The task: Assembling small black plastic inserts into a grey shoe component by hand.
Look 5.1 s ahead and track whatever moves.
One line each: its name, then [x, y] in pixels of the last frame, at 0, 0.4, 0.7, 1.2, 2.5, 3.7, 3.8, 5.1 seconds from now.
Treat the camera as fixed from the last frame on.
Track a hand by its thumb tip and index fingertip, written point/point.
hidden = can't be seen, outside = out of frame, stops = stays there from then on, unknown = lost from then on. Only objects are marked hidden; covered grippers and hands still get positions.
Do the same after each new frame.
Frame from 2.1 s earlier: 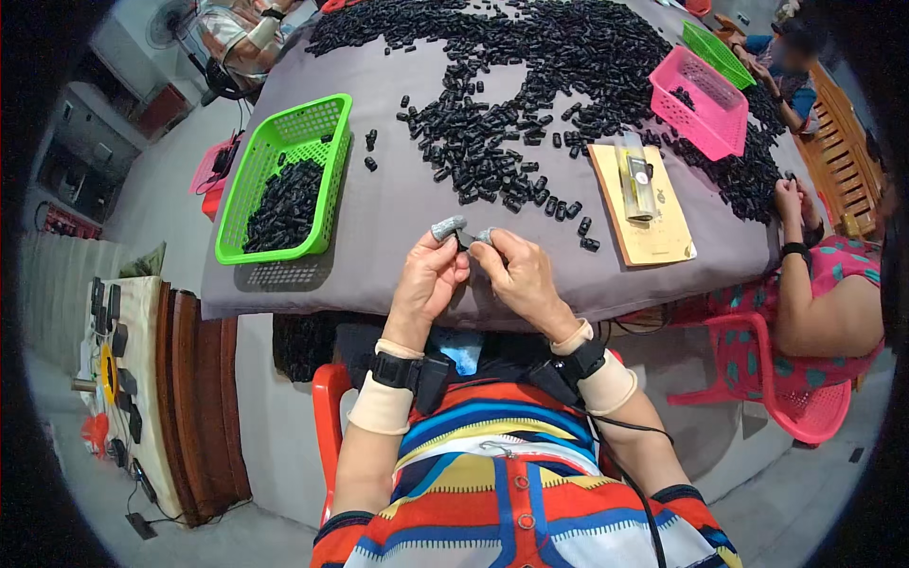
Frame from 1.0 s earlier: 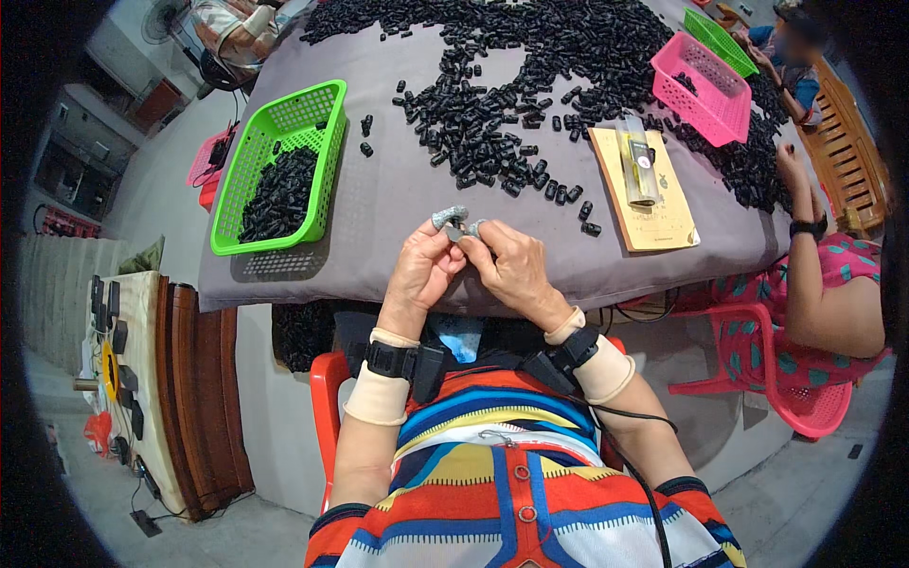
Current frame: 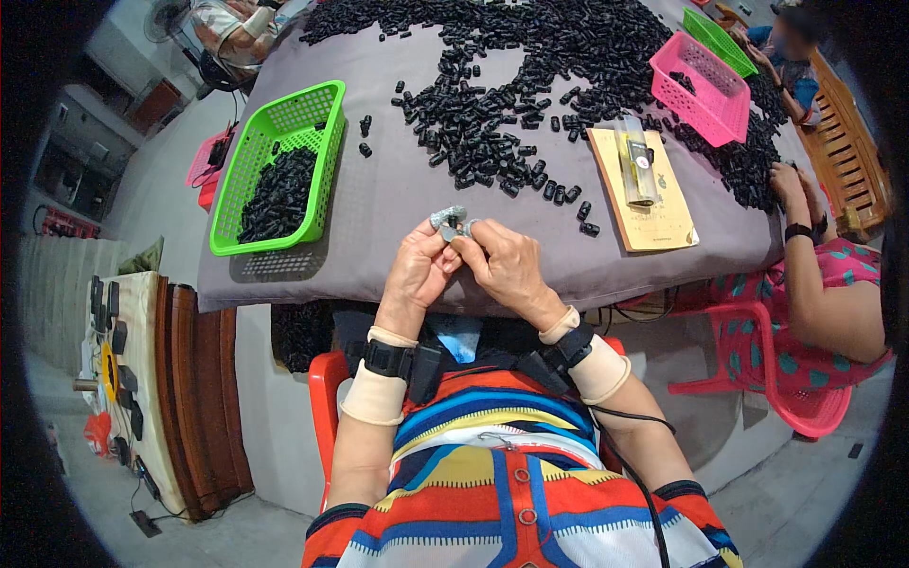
small trimming knife: [452, 233] [451, 233] [451, 232] [450, 231] [450, 236] [475, 213] [474, 213] [535, 190]
left hand: [449, 227]/[456, 213] [448, 226]/[454, 213] [449, 226]/[454, 214] [447, 226]/[453, 217] [443, 227]/[452, 215] [465, 232]/[456, 210] [461, 230]/[452, 208] [568, 224]/[571, 216]
right hand: [460, 239]/[478, 245] [459, 239]/[476, 243] [461, 240]/[477, 244] [457, 239]/[475, 244] [458, 242]/[476, 246] [484, 217]/[493, 233] [483, 217]/[492, 233] [541, 201]/[548, 226]

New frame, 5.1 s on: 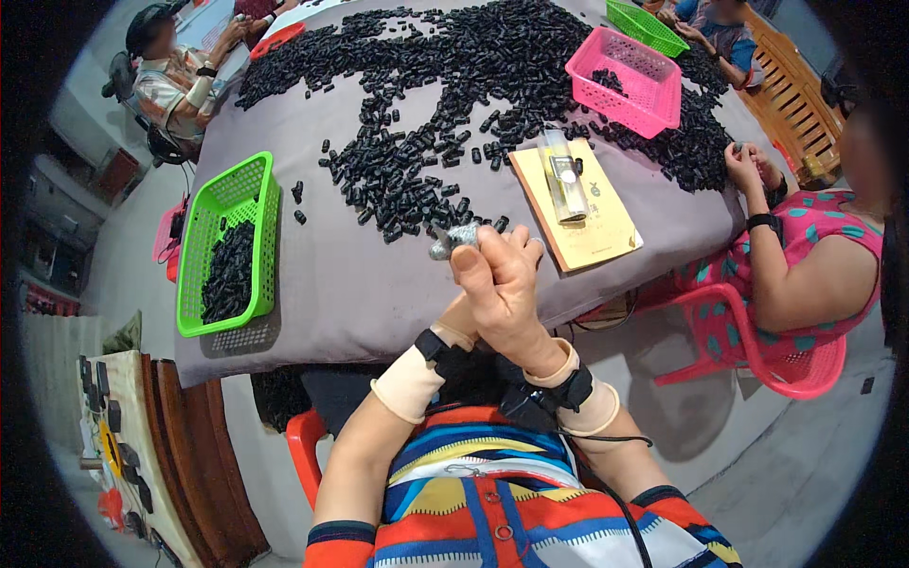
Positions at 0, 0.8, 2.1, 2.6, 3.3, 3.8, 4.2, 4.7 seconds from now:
small trimming knife: [445, 240] [409, 269] [394, 285] [392, 285] [393, 286] [398, 281] [412, 262] [441, 240]
small black plastic part: [514, 240] [514, 240] [514, 240] [514, 240] [514, 240] [514, 240] [514, 240] [472, 253]
left hand: [498, 258]/[500, 249] [389, 275]/[395, 260] [392, 282]/[397, 265] [390, 283]/[396, 265] [391, 284]/[397, 267] [391, 281]/[395, 265] [242, 253]/[233, 239] [495, 261]/[497, 247]
right hand: [448, 252]/[467, 271] [418, 274]/[432, 283] [402, 291]/[420, 292] [399, 291]/[416, 292] [401, 292]/[420, 293] [407, 286]/[422, 289] [418, 270]/[433, 281] [443, 254]/[458, 270]

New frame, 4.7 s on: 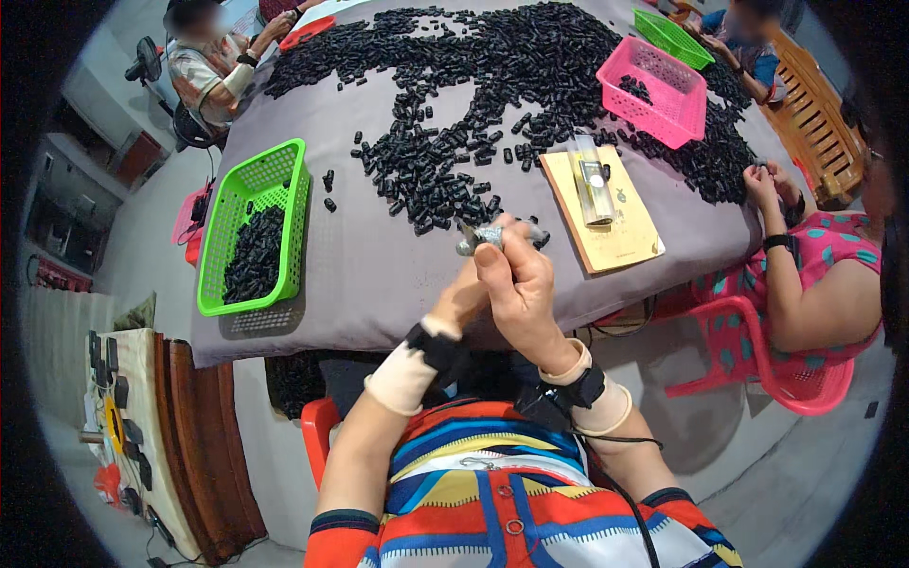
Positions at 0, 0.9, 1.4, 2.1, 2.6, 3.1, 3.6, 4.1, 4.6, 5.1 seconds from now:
small trimming knife: [469, 236] [439, 254] [417, 281] stops
small black plastic part: [495, 252] [420, 273] stops
left hand: [519, 260]/[522, 246] [414, 270]/[419, 258] [412, 276]/[418, 258] [411, 275]/[418, 262] stops
right hand: [472, 249]/[484, 267] [444, 261]/[458, 274] [428, 286]/[445, 288] stops

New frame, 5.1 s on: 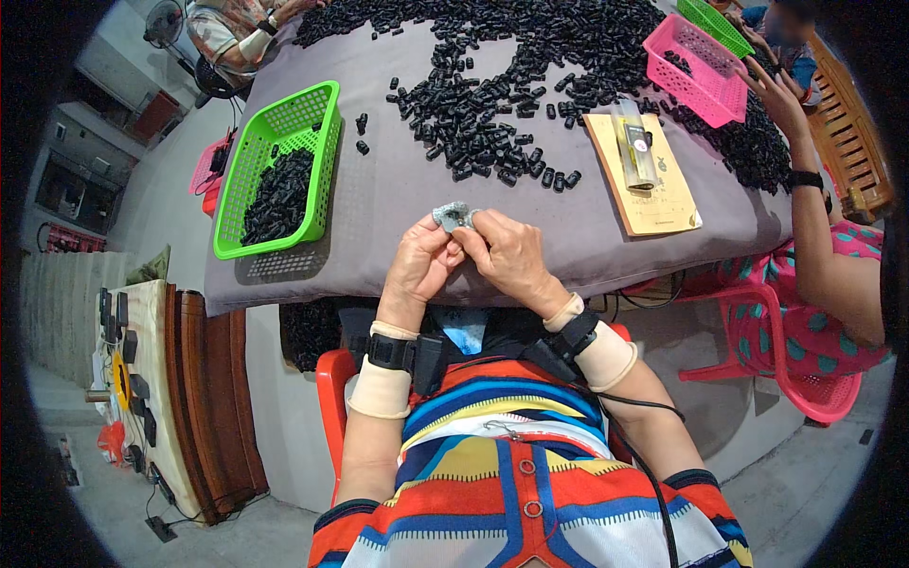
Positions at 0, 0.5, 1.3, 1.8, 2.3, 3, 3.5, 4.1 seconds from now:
small trimming knife: [452, 226] [452, 226] [485, 199] [501, 197] [499, 197] [462, 224] [459, 225] [475, 206]
small black plastic part: [572, 179] [572, 179] [572, 179] hidden hidden [457, 212] stops
left hand: [447, 222]/[456, 212] [447, 221]/[457, 208] [282, 169]/[277, 156] [574, 186]/[569, 169] [529, 192]/[524, 162] [450, 213]/[457, 199] [450, 214]/[456, 199] [458, 223]/[464, 209]
right hand: [461, 230]/[477, 234] [461, 232]/[480, 237] [489, 205]/[504, 224] [511, 208]/[519, 225] [508, 205]/[516, 220] [472, 229]/[487, 234] [469, 229]/[484, 234] [474, 221]/[492, 219]

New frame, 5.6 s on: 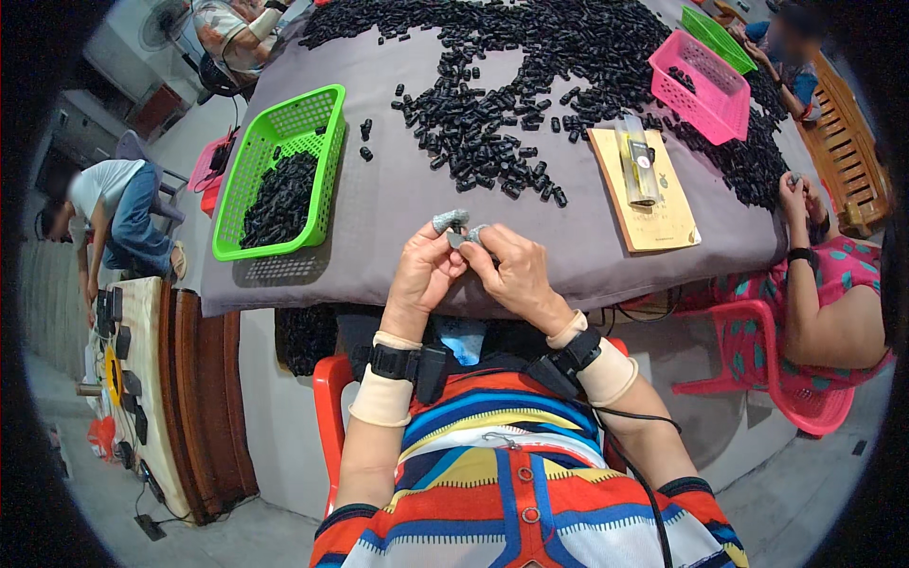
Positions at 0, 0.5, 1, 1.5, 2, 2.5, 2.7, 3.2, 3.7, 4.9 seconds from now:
small trimming knife: [459, 240] [457, 240] [455, 238] [454, 237] [454, 236] [453, 238] [454, 238] [453, 231] [494, 213] [501, 213]
small black plastic part: [456, 227] [455, 227] [455, 227] [456, 226] [454, 225] [453, 226] [454, 227] [454, 222] [385, 207] hidden
left hand: [448, 233]/[458, 215] [447, 230]/[458, 215] [448, 232]/[458, 217] [447, 230]/[458, 221] [449, 232]/[459, 220] [447, 231]/[458, 220] [448, 232]/[458, 221] [449, 232]/[458, 219] [383, 204]/[383, 189] [561, 212]/[554, 199]
right hand: [468, 245]/[484, 250] [467, 245]/[483, 251] [465, 246]/[481, 250] [462, 245]/[478, 249] [459, 245]/[478, 248] [462, 244]/[481, 250] [462, 244]/[481, 250] [457, 238]/[475, 242] [498, 221]/[508, 236] [506, 224]/[521, 235]

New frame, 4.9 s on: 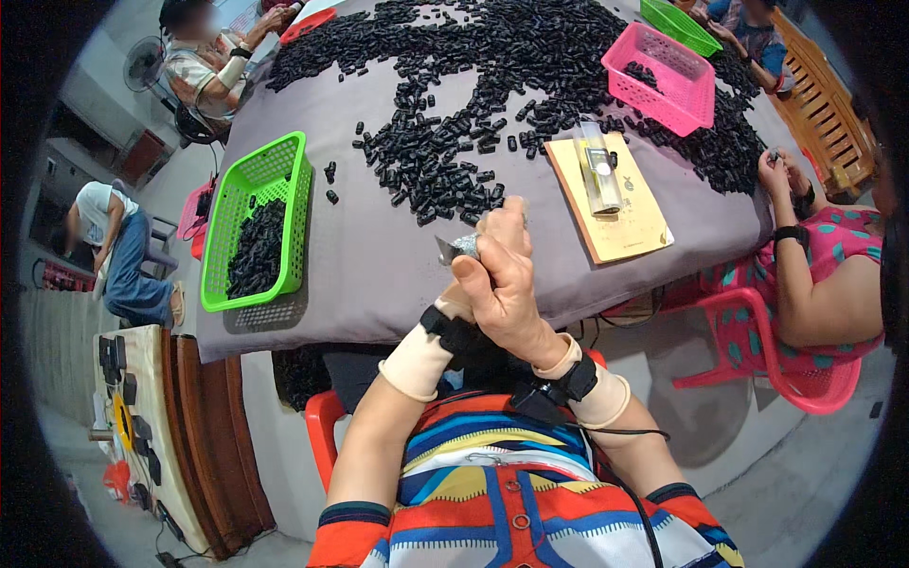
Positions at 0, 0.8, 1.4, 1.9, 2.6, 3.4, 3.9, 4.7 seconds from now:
small trimming knife: [449, 250] [445, 246] [426, 268] [425, 271] stops
left hand: [524, 232]/[515, 221] [427, 264]/[428, 248] [419, 268]/[425, 242] [416, 268]/[422, 248] [416, 265]/[425, 251] stops
right hand: [453, 261]/[474, 267] [451, 252]/[466, 265] [436, 274]/[454, 278] [434, 276]/[452, 280] stops

